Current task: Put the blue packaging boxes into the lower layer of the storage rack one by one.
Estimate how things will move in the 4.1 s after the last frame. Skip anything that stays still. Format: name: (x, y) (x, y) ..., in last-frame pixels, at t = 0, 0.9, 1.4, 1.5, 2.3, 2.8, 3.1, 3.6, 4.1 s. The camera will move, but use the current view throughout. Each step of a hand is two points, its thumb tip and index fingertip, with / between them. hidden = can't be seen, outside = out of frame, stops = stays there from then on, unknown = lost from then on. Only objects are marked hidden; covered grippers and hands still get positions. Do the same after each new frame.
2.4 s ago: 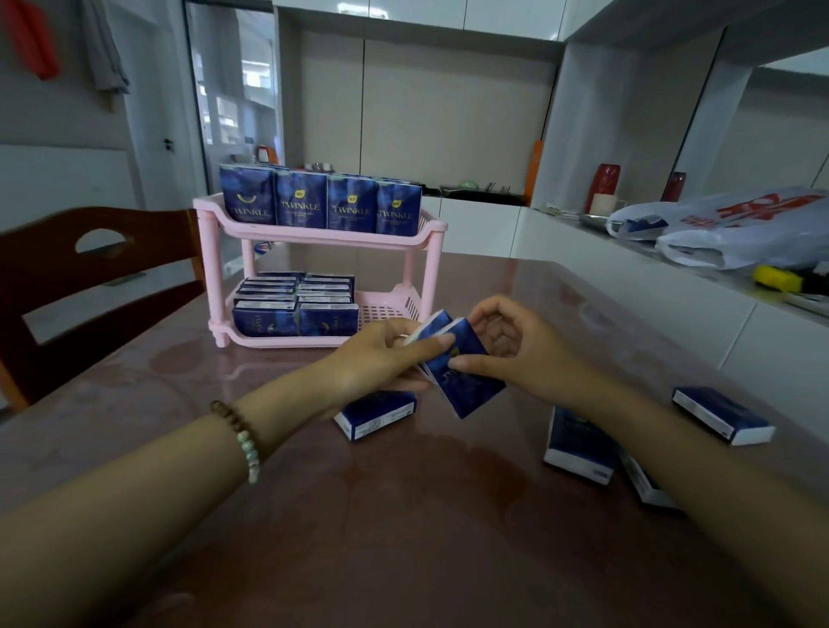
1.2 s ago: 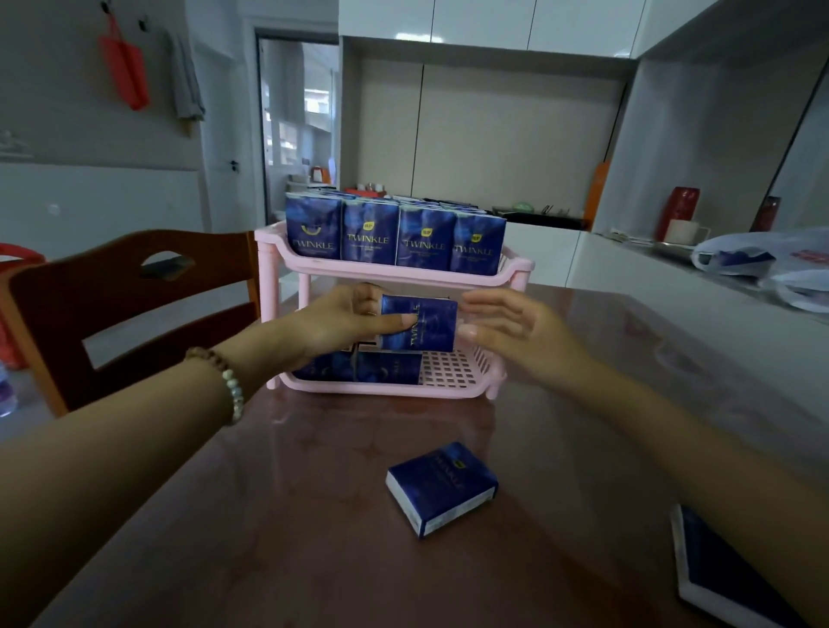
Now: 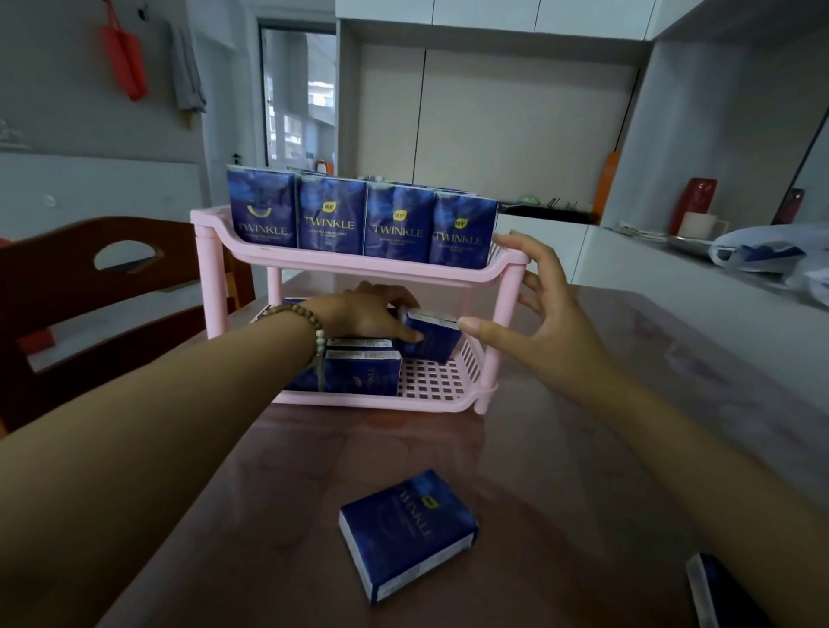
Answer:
blue tissue pack: (408, 533) (408, 533) (408, 533) (408, 533) (408, 533) (431, 560) (458, 524) (475, 528) (472, 506)
blue tissue pack: (725, 598) (725, 598) (725, 598) (725, 598) (725, 598) (748, 606) outside (519, 514) (481, 532)
left hand: (422, 336)/(415, 310) (420, 332)/(409, 307) (427, 332)/(414, 291) (428, 332)/(419, 290) (457, 489)/(443, 418) (491, 620)/(439, 596) (486, 513)/(481, 519) (532, 607)/(548, 579) (470, 609)/(499, 510)
right hand: (460, 323)/(490, 242) (463, 325)/(493, 239) (462, 326)/(493, 238) (463, 324)/(495, 235) (623, 514)/(565, 387) outside/(723, 593) (682, 600)/(704, 602) (553, 411)/(532, 434) (481, 621)/(478, 490)

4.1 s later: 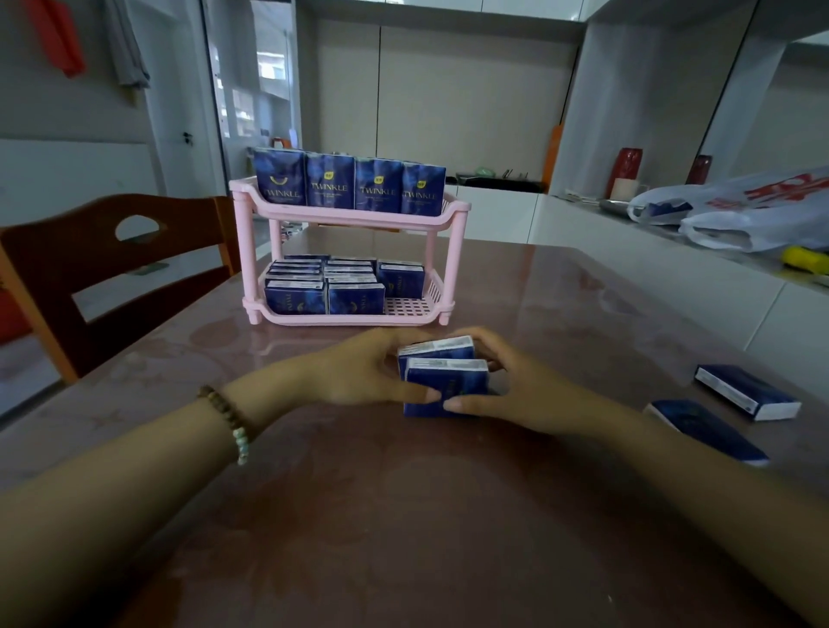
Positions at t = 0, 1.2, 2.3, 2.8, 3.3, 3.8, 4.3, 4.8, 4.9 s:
blue tissue pack: (437, 352) (407, 249) (404, 278) stops
blue tissue pack: (446, 386) (410, 269) (404, 295) (403, 285) stops
blue tissue pack: (706, 431) (706, 431) (706, 431) (706, 431) (706, 431) (704, 427) (640, 383) (470, 321) (450, 317)
blue tissue pack: (747, 392) (747, 392) (747, 392) (747, 392) (747, 392) (764, 393) (715, 383) (560, 336) (513, 322)
left hand: (437, 395)/(452, 353) (407, 255)/(409, 241) (399, 290)/(399, 267) (392, 280)/(392, 252) (544, 355)/(540, 328) (730, 430)/(671, 405) (651, 412)/(640, 350) (461, 331)/(458, 320) (442, 322)/(443, 318)
right hand: (444, 400)/(440, 340) (430, 322)/(438, 281) (428, 328)/(436, 282) (435, 322)/(441, 283) (604, 335)/(596, 305) (744, 360)/(734, 351) (695, 387)/(689, 355) (560, 320)/(554, 306) (518, 308)/(509, 294)

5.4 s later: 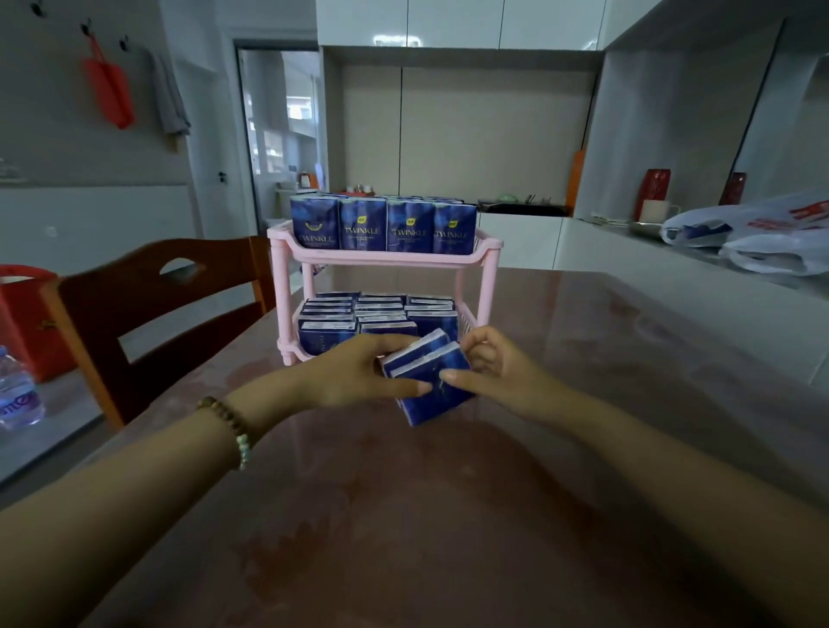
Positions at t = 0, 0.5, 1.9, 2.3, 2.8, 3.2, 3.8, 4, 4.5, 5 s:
blue tissue pack: (414, 354) (421, 314) (440, 321) stops
blue tissue pack: (434, 385) (430, 340) (444, 335) stops
left hand: (427, 385)/(439, 352) (422, 342)/(422, 318) (439, 341)/(435, 304) (418, 341)/(419, 304) (408, 339)/(413, 303) (406, 345)/(413, 301) (427, 287)/(425, 293) (427, 290)/(425, 292) (433, 295)/(429, 295) (389, 315)/(385, 299)
right hand: (442, 372)/(456, 351) (486, 336)/(490, 316) (457, 344)/(472, 301) (467, 314)/(458, 320) (446, 340)/(454, 308) (441, 342)/(449, 313) (444, 347)/(436, 302) (446, 347)/(441, 304) (446, 347)/(442, 301) (440, 333)/(430, 304)

